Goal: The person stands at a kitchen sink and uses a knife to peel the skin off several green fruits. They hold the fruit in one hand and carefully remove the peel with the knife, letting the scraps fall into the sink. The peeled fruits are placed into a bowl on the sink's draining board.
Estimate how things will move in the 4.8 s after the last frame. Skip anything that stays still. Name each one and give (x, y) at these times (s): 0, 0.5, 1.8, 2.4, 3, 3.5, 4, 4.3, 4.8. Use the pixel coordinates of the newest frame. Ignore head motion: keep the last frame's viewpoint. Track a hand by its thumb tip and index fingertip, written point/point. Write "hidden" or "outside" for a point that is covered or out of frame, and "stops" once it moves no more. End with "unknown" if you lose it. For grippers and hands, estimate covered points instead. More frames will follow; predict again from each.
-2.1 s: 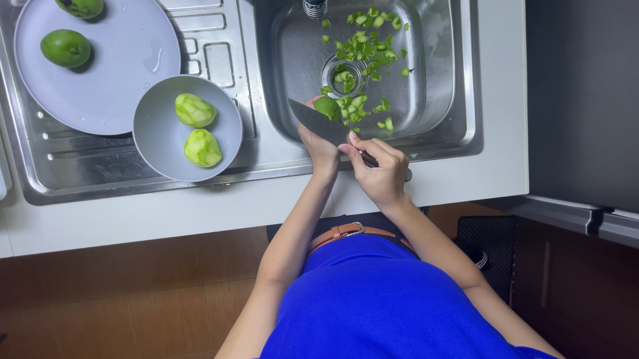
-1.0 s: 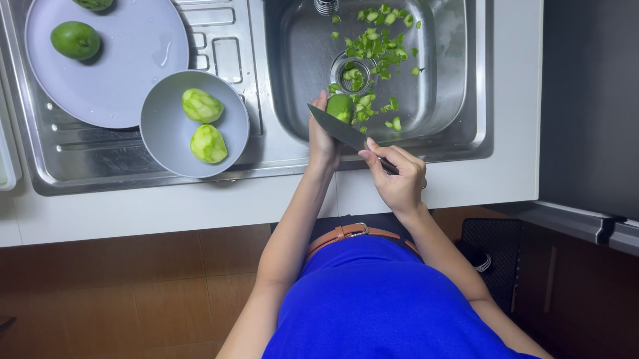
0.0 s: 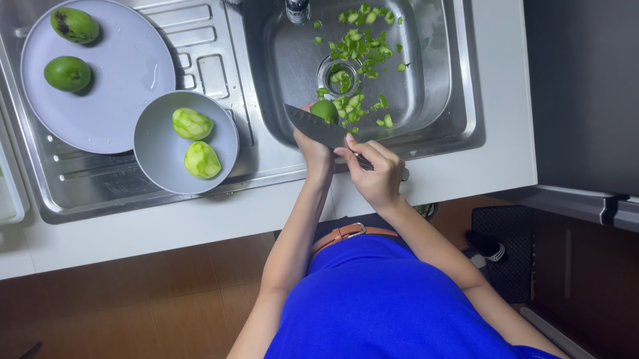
green mango: (323, 114) (324, 123) (328, 126) (326, 119) (325, 119) (326, 123) (327, 127) (326, 118) (324, 116)
kitchen knife: (343, 141) (351, 128) (351, 126) (348, 149) (342, 144) (334, 135) (351, 129) (344, 147) (338, 139)
right hand: (340, 147)/(348, 142) (356, 133)/(359, 129) (360, 134)/(358, 133) (348, 158)/(355, 151) (340, 152)/(346, 148) (336, 139)/(337, 136) (354, 133)/(357, 128) (343, 153)/(349, 147) (335, 148)/(341, 140)

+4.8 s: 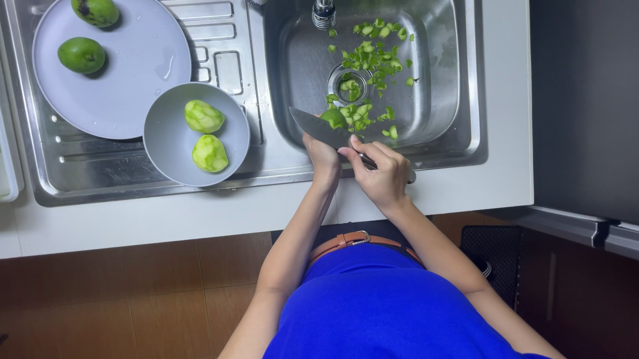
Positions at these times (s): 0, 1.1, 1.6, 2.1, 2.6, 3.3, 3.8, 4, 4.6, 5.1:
green mango: (332, 122) hidden (335, 144) (320, 139) (312, 126) (302, 131) (335, 145) (338, 141) (312, 137) (341, 132)
kitchen knife: (347, 143) (333, 127) (341, 133) (334, 130) (351, 137) (370, 125) (359, 111) (368, 110) (376, 108) (382, 111)
left hand: (318, 120)/(331, 119) (315, 120)/(325, 115) (320, 126)/(330, 116) (304, 122)/(317, 119) (294, 111)/(306, 116) (284, 117)/(298, 119) (325, 125)/(335, 133) (344, 137)/(342, 125) (312, 130)/(318, 137) (343, 124)/(329, 117)
right hand: (344, 151)/(351, 144) (333, 133)/(340, 127) (339, 139)/(348, 132) (338, 137)/(346, 128) (342, 140)/(352, 132) (365, 133)/(371, 132) (351, 135)/(384, 89) (355, 134)/(385, 93) (367, 124)/(384, 104) (359, 132)/(367, 121)

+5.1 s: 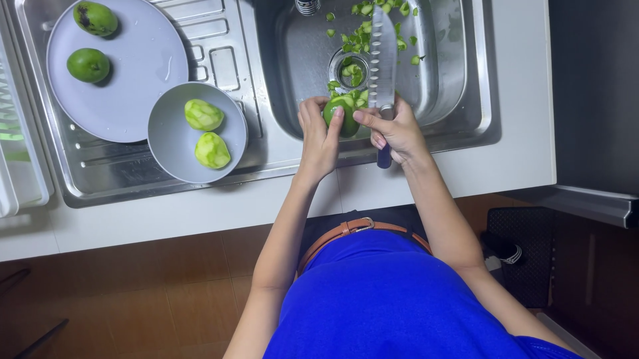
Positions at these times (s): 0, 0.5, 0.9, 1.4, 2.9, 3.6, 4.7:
green mango: (341, 116) (370, 103) (390, 105) (359, 121) (346, 127) (346, 104) (341, 98)
kitchen knife: (383, 90) (405, 88) (423, 92) (386, 113) (379, 83) (360, 127) (352, 129)
left hand: (340, 109)/(329, 102) (274, 90)/(296, 96) (291, 94)/(309, 72) (370, 146)/(364, 102) (326, 107)/(343, 111) (328, 95)/(343, 103) (320, 86)/(333, 90)
right hand: (359, 115)/(369, 101) (388, 103)/(383, 86) (409, 102)/(402, 89) (385, 113)/(368, 123) (379, 97)/(383, 91) (356, 137)/(361, 124) (353, 136)/(358, 129)

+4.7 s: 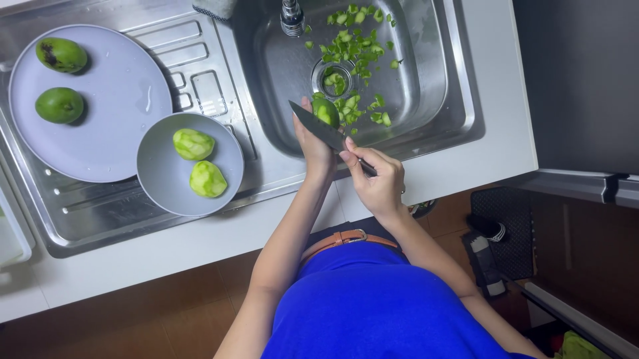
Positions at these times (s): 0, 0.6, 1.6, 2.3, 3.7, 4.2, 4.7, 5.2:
green mango: (326, 113) (322, 112) (324, 112) (308, 110) (325, 121) (319, 123) (346, 146) (326, 130)
kitchen knife: (342, 145) (339, 142) (339, 141) (337, 133) (358, 102) (351, 140) (372, 91) (358, 145)
left hand: (304, 103)/(316, 105) (299, 103)/(324, 106) (299, 102)/(327, 111) (290, 105)/(306, 104) (345, 132)/(325, 107) (340, 130)/(330, 115) (365, 159)/(354, 134) (347, 140)/(334, 116)
right hand: (344, 152)/(348, 144) (337, 151)/(342, 140) (336, 152)/(342, 146) (334, 142)/(340, 133) (364, 111)/(363, 109) (349, 149)/(353, 136) (375, 97)/(371, 102) (356, 155)/(360, 138)

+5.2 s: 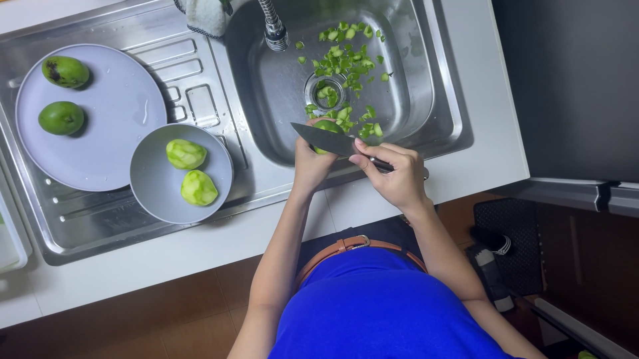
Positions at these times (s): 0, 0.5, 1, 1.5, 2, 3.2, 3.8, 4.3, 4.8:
green mango: (326, 136) (325, 140) (322, 141) (320, 141) (312, 139) (305, 139) (303, 137) (293, 128) (285, 136)
kitchen knife: (354, 149) (353, 155) (323, 133) (370, 93) (324, 144) (313, 132) (329, 105) (338, 128) (326, 145)
left hand: (346, 146)/(333, 123) (351, 148)/(327, 130) (333, 128)/(323, 132) (342, 147)/(322, 132) (286, 122)/(302, 118) (284, 127)/(296, 130) (280, 118)/(303, 124) (283, 120)/(288, 113) (294, 147)/(285, 114)
right hand: (353, 158)/(356, 142) (349, 165)/(352, 149) (321, 142)/(326, 131) (377, 103)/(376, 116) (326, 152)/(329, 136) (319, 139)/(320, 128) (335, 112)/(337, 113) (345, 133)/(340, 142) (329, 152)/(322, 149)

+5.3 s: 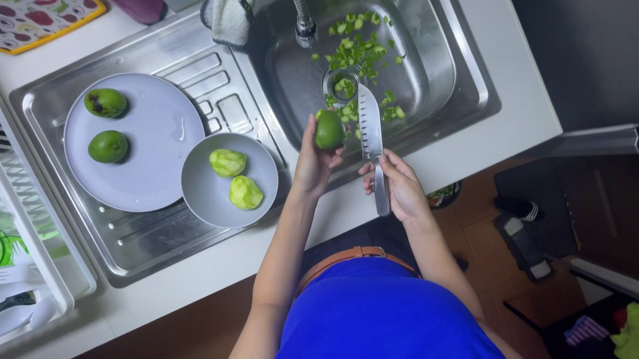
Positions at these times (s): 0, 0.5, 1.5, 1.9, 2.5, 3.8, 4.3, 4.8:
green mango: (327, 131) (335, 140) (344, 117) (341, 121) (336, 113) (333, 118) (336, 122) (323, 123)
kitchen knife: (372, 148) (381, 149) (377, 139) (370, 142) (373, 129) (365, 133) (362, 140) (357, 133)
left hand: (310, 117)/(335, 112) (316, 123)/(339, 130) (318, 110)/(347, 107) (319, 115)/(342, 114) (310, 105)/(322, 105) (316, 115)/(327, 107) (330, 119)/(328, 114) (305, 121)/(315, 115)
right hand: (384, 158)/(368, 153) (394, 159)/(380, 163) (377, 152)/(377, 136) (368, 154)/(369, 140) (377, 137)/(378, 127) (370, 144)/(371, 131) (363, 149)/(363, 136) (358, 142)/(360, 131)

